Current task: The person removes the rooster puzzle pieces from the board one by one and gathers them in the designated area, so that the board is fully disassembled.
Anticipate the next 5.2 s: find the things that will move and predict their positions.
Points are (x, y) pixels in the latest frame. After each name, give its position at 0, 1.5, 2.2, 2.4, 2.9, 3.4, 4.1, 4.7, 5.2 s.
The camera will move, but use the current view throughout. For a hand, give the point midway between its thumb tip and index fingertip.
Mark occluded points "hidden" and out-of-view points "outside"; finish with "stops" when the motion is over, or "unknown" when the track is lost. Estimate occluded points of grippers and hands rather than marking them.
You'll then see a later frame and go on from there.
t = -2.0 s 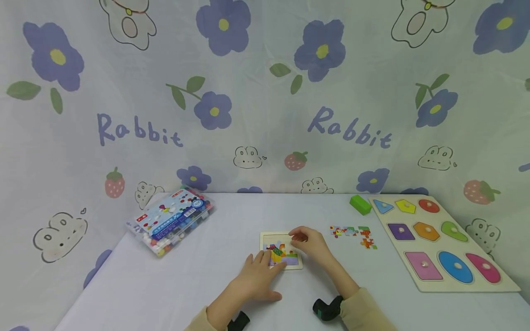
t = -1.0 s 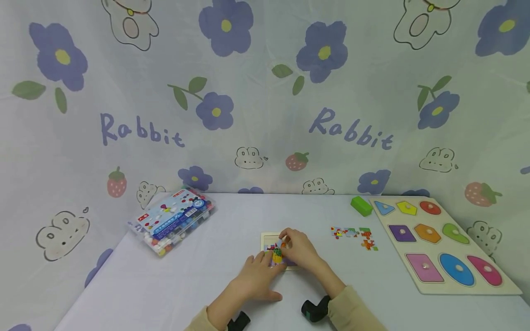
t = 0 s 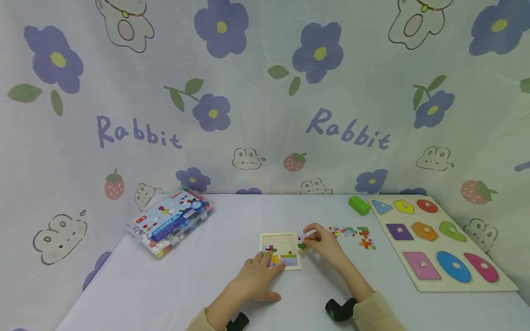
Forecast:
green and red rooster-body puzzle piece: (302, 246) (351, 249) stops
right hand: (300, 240) (351, 243) (353, 242) (352, 239) (335, 233) (314, 236) (280, 243) (269, 250) (266, 251)

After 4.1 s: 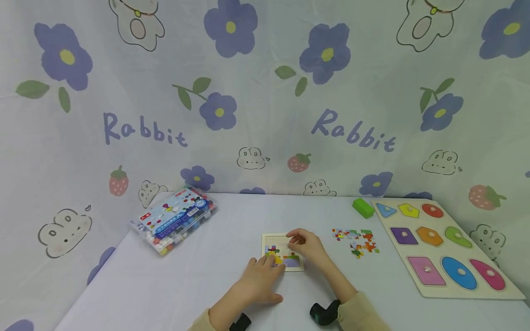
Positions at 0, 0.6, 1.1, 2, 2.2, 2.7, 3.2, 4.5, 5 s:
blue and purple rooster-tail puzzle piece: (272, 249) (272, 249) (271, 249) (296, 241) (305, 239) (326, 239) (338, 244) (341, 248) (341, 249)
right hand: (283, 244) (272, 250) (269, 251) (296, 242) (306, 242) (326, 240) (338, 244) (343, 246) (332, 242)

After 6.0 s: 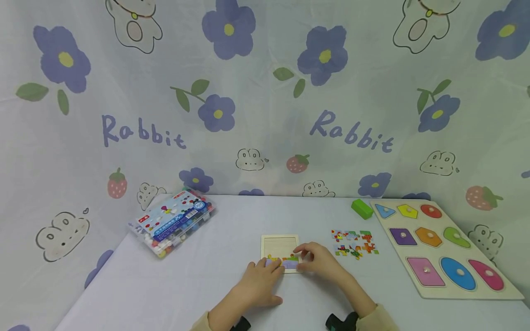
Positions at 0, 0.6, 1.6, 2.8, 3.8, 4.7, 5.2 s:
purple corner puzzle piece with green stripe: (291, 262) (293, 261) (319, 258) (357, 262) (378, 267) (377, 266) hidden
right hand: (290, 263) (288, 266) (316, 256) (355, 260) (376, 264) (377, 263) (353, 256)

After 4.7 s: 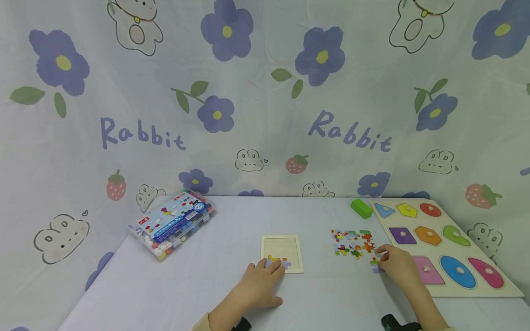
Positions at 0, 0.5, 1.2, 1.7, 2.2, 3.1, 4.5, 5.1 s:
yellow and purple edge puzzle piece: (283, 262) (283, 262) (283, 262) (283, 262) (283, 262) (280, 263) (347, 251) (355, 260)
right hand: (377, 262) (353, 256) (333, 251) (313, 250) (288, 260) (280, 263) (346, 253) (355, 261)

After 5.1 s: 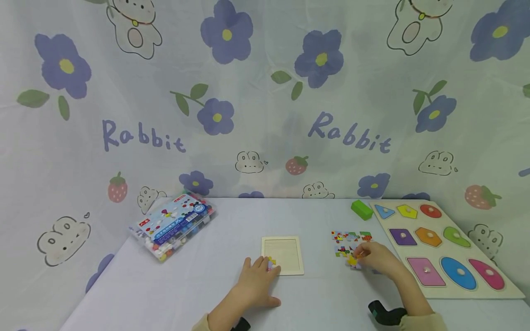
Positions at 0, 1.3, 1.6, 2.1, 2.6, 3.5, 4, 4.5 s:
purple corner puzzle piece with yellow tip: (271, 263) (271, 263) (271, 263) (271, 263) (271, 263) (269, 263) (270, 262) (292, 253)
right hand: (355, 263) (343, 244) (332, 245) (304, 249) (282, 255) (263, 266) (268, 259) (289, 250)

